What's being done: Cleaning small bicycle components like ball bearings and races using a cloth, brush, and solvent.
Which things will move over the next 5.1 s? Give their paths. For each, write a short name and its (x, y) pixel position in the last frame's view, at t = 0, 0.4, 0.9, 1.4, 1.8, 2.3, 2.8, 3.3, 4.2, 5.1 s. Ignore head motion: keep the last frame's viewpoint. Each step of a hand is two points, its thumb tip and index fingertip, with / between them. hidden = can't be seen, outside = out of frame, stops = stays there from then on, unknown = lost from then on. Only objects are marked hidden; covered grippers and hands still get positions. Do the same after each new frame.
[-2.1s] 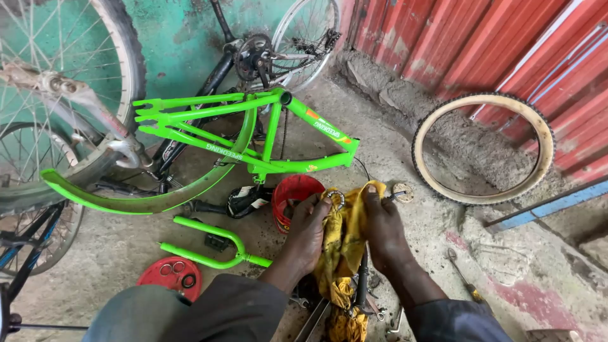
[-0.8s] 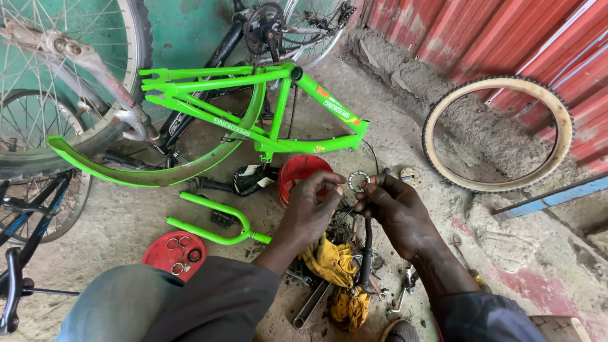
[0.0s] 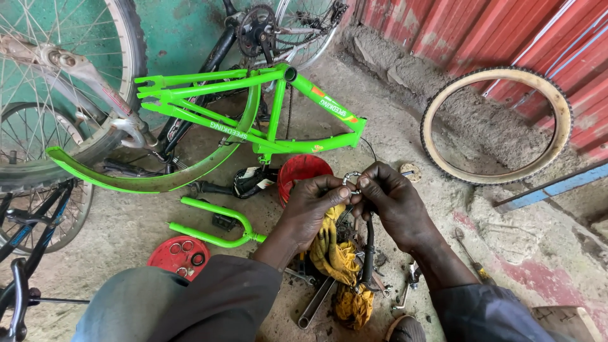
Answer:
silver caged ball bearing ring: (352, 182) (354, 185) (364, 195) (363, 198) (364, 183) (358, 189) (363, 188) (355, 184) (358, 181) (361, 182)
left hand: (354, 189)/(357, 190) (357, 189)/(354, 192) (365, 195)/(369, 202) (369, 199)/(365, 205) (354, 185)/(366, 193) (355, 194)/(355, 196) (355, 189)/(362, 196) (354, 186)/(359, 190) stops
right hand: (360, 178)/(358, 187) (361, 181)/(358, 189) (369, 183)/(366, 197) (364, 187)/(360, 200) (370, 178)/(361, 186) (363, 182)/(359, 188) (368, 180)/(359, 179) (363, 181)/(353, 173) (364, 181)/(355, 170) (371, 176)/(360, 165)

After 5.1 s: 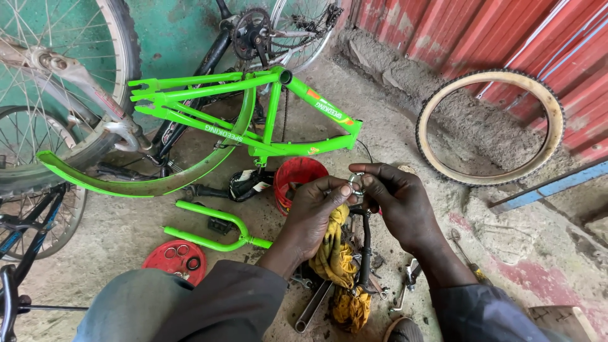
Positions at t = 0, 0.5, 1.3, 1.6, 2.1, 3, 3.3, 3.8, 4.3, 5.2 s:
left hand: (349, 186)/(354, 189) (350, 190)/(350, 195) (348, 186)/(354, 188) (351, 188)/(356, 188) (353, 189)/(352, 195) (347, 181)/(352, 181) (350, 186)/(353, 190) (355, 184)/(358, 192) (360, 193)/(362, 189) (358, 186)/(362, 184)
right hand: (366, 178)/(356, 168) (355, 179)/(347, 173) (365, 179)/(358, 170) (362, 179)/(355, 171) (356, 181)/(348, 174) (365, 179)/(365, 182) (365, 177)/(361, 181) (360, 174)/(357, 179) (362, 172)/(358, 179) (368, 174)/(359, 167)

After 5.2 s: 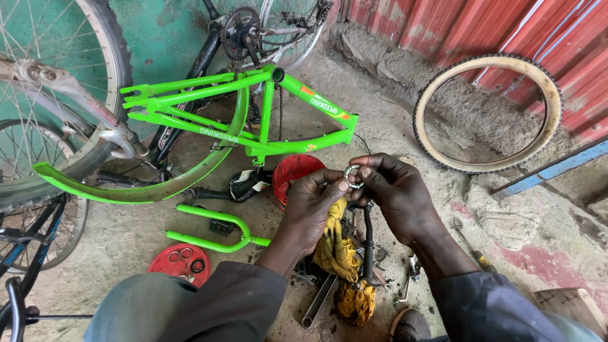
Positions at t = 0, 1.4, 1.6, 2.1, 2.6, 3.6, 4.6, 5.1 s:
yellow cloth: (335, 245) (337, 245) (335, 246) (337, 248) (335, 244) (326, 237) (346, 225) (343, 231)
silver caged ball bearing ring: (354, 177) (346, 173) (351, 173) (351, 181) (355, 182) (316, 176) (313, 173) (333, 192)
left hand: (352, 181)/(356, 180) (341, 176)/(342, 182) (340, 175)/(349, 178) (352, 182)/(356, 186) (350, 180)/(357, 187) (306, 169)/(316, 181) (300, 168)/(313, 178) (338, 187)/(339, 192)
right hand: (362, 169)/(352, 162) (354, 176)/(346, 162) (359, 173)/(353, 164) (356, 174)/(349, 169) (359, 175)/(350, 170) (337, 198)/(342, 206) (340, 227)/(324, 219) (348, 188)/(343, 196)

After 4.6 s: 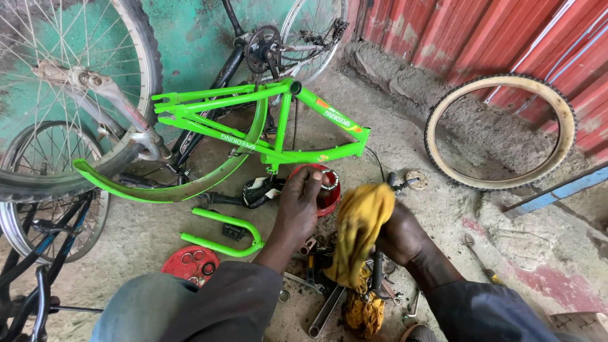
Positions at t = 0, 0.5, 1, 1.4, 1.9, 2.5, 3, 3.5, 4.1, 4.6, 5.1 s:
yellow cloth: (358, 228) (357, 234) (347, 241) (339, 245) (348, 256) (365, 256) (375, 249) (345, 238) (375, 218) (366, 235) (381, 245)
silver caged ball bearing ring: (328, 179) (346, 196) hidden hidden hidden hidden hidden hidden hidden hidden hidden
left hand: (315, 173)/(327, 183) (351, 192)/(352, 197) (349, 210)/(350, 208) (343, 203)/(347, 202) (340, 214)/(355, 223) (338, 213)/(347, 208) (339, 209)/(347, 212) (322, 185)/(325, 200) (295, 198)/(307, 217) (303, 205)/(301, 220) (302, 227)/(307, 238)
right hand: (353, 229)/(337, 222) (360, 194)/(356, 200) (357, 212)/(359, 219) (344, 215)/(344, 215) (344, 213)/(352, 227) (348, 217)/(340, 207) (360, 203)/(344, 217) (321, 231)/(332, 208) (399, 208)/(413, 198) (380, 251)/(385, 250) (402, 248)/(404, 250)

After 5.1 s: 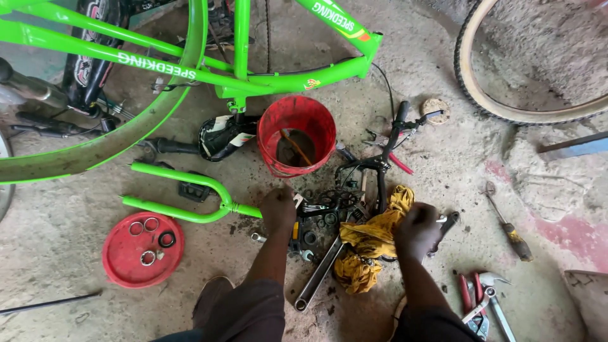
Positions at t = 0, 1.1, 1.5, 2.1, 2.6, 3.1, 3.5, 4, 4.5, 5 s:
yellow cloth: (378, 230) (378, 230) (408, 239) (413, 274) stops
one-piece crank with chainring: (328, 209) (341, 205) (350, 217) (322, 284) (234, 223) (221, 198) (229, 203) (244, 199) (258, 206) (286, 227)
dark round bearing race: hidden hidden hidden hidden hidden hidden (335, 184) (346, 196) (366, 194) (411, 159)
left hand: (284, 183)/(291, 196) (333, 214)/(327, 203) (327, 192)/(330, 203) (272, 189)/(281, 222) (224, 199)/(227, 215) (223, 193)/(224, 204) (229, 197)/(232, 204) (239, 196)/(245, 203) (249, 202)/(248, 209) (275, 219)/(277, 232)
right hand: (413, 207)/(414, 208) (372, 214)/(368, 213) (385, 221)/(396, 220) (329, 250)/(326, 243) (331, 249)/(337, 245) (315, 223)/(314, 216) (345, 193)/(337, 166) (360, 212)/(346, 178) (387, 209)/(371, 176) (416, 166)/(427, 168)

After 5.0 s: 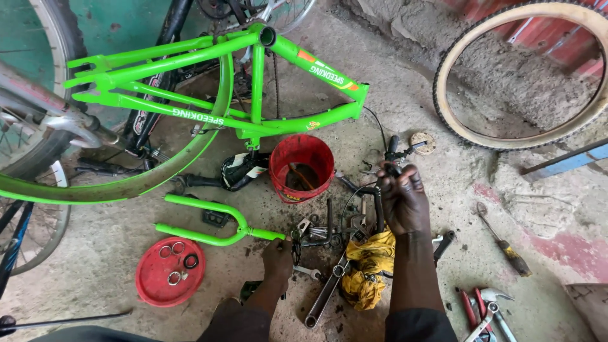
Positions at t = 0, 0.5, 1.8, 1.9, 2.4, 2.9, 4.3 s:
one-piece crank with chainring: (298, 243) (307, 237) (312, 234) stops
dark round bearing race: (391, 172) (350, 191) (259, 168) (257, 169) (269, 164) (284, 161) (287, 158)
yellow-handled brush: (301, 178) (301, 178) hidden hidden (303, 164) (304, 140) (309, 151)
left hand: (289, 239)/(291, 250) (296, 235)/(300, 248) (254, 170)/(255, 167) (251, 170)/(253, 166) (273, 167)/(262, 157) (284, 168)/(281, 159) (288, 165)/(283, 156)
right hand: (396, 177)/(404, 178) (346, 199)/(354, 190) (311, 182)/(301, 173) (308, 187)/(300, 179) (314, 162)/(310, 158) (318, 136)/(316, 135) (320, 147)/(318, 148)

